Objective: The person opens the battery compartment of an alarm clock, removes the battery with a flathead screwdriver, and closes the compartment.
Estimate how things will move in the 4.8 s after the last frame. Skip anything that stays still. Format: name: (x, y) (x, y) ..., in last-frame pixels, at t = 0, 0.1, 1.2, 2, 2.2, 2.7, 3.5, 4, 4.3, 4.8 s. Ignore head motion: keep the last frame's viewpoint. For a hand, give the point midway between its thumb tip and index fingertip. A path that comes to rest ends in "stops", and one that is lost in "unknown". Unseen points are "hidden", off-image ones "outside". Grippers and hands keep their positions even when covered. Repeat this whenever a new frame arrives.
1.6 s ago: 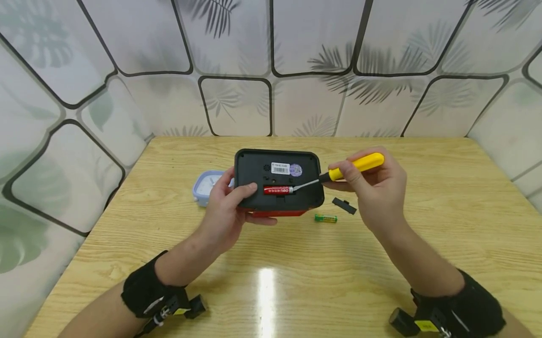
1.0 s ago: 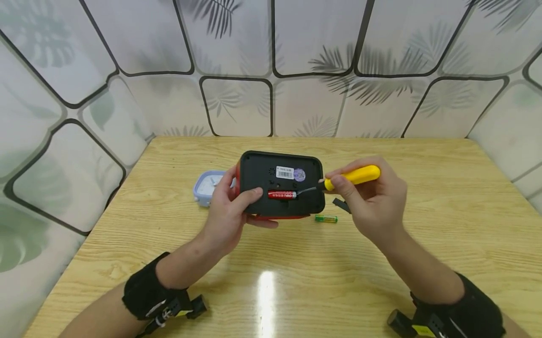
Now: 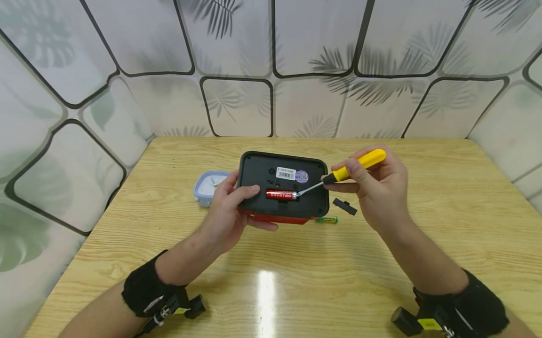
red rectangular alarm clock: (284, 187) (282, 188) (280, 189) (281, 190) (282, 190) (282, 191) (284, 192) (285, 193) (287, 194) (295, 217)
yellow-handled screwdriver: (343, 173) (341, 174) (343, 172) (365, 156) (361, 166) (361, 186) (363, 200) (368, 203) stops
red battery: (281, 195) (279, 195) (279, 197) (281, 199) (281, 198) (282, 199) (282, 201) (283, 201) (286, 203) (293, 223)
left hand: (260, 177) (261, 178) (262, 182) (262, 182) (262, 182) (262, 182) (262, 184) (264, 184) (266, 185) (277, 196)
right hand: (348, 162) (347, 162) (347, 160) (354, 157) (357, 166) (358, 190) (357, 198) (348, 176) (328, 180) (304, 228)

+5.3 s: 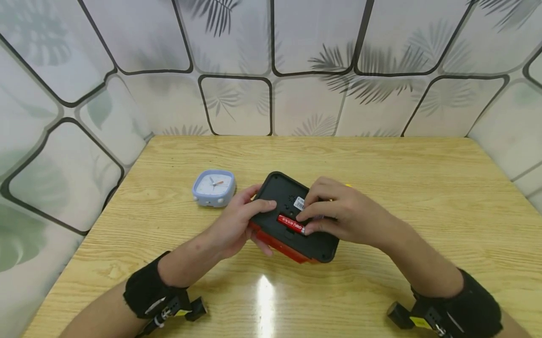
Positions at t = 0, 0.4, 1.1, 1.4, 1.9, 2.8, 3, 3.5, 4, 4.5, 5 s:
red rectangular alarm clock: (293, 218) (294, 219) (293, 220) (294, 224) (293, 222) (293, 223) (293, 221) (290, 210) (277, 191) (271, 185) (272, 185)
red battery: (292, 224) (291, 224) (291, 227) (292, 231) (289, 226) (288, 225) (291, 225) (299, 210) (322, 178) (325, 182) (321, 205)
left hand: (277, 197) (277, 199) (279, 201) (280, 204) (277, 203) (279, 204) (279, 203) (270, 193) (257, 178) (251, 172) (251, 172)
right hand: (302, 229) (302, 228) (299, 237) (299, 239) (299, 234) (291, 235) (291, 236) (307, 211) (329, 179) (330, 183) (324, 206)

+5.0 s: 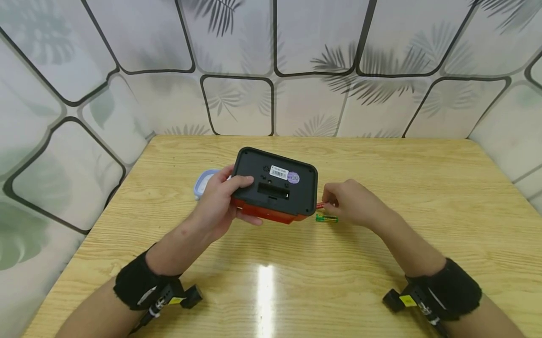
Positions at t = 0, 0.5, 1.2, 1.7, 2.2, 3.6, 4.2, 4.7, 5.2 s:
red rectangular alarm clock: (274, 185) (275, 186) (276, 186) (277, 187) (277, 189) (287, 197) (289, 202) stops
black battery cover: hidden hidden (339, 204) (341, 201) (341, 205) (299, 197) (293, 203) (291, 206) (293, 209)
left hand: (253, 172) (254, 173) (255, 173) (256, 175) (256, 175) (265, 183) (269, 186) (271, 187) (274, 190)
right hand: (326, 207) (331, 212) (337, 203) (344, 206) (345, 207) (308, 202) (299, 215) (297, 220) (298, 220)

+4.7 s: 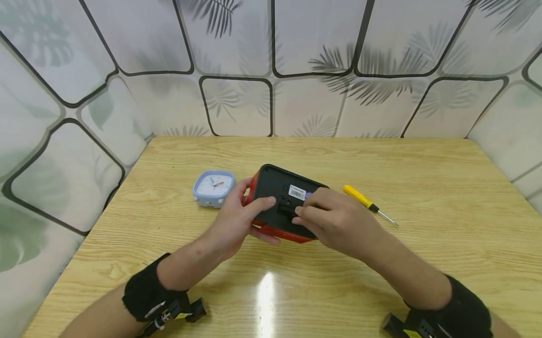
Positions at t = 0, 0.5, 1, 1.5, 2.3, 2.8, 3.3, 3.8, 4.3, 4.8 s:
black battery cover: (290, 207) (291, 209) (290, 211) (289, 212) (292, 217) (292, 220) (291, 221) (290, 215) stops
left hand: (270, 188) (272, 190) (272, 193) (271, 195) (274, 197) (274, 198) (275, 198) (273, 197) stops
right hand: (296, 220) (297, 221) (296, 224) (295, 227) (296, 230) (296, 232) (295, 232) (293, 228) (296, 227) (285, 220)

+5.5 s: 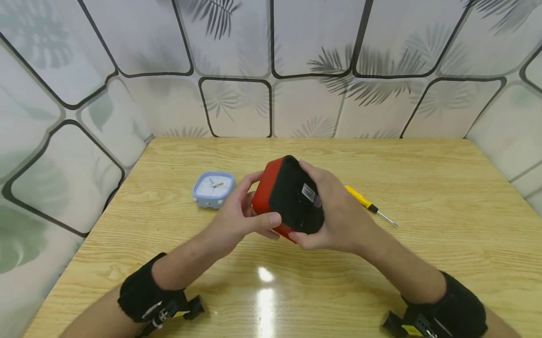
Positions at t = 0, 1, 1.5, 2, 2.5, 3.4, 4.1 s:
red rectangular alarm clock: (288, 198) (302, 194) (295, 187) (276, 178) (275, 188) (275, 202) (276, 198)
left hand: (277, 191) (287, 208) (274, 193) (261, 182) (261, 188) (262, 200) (264, 203)
right hand: (295, 200) (311, 186) (316, 177) (300, 182) (301, 198) (300, 215) (302, 212)

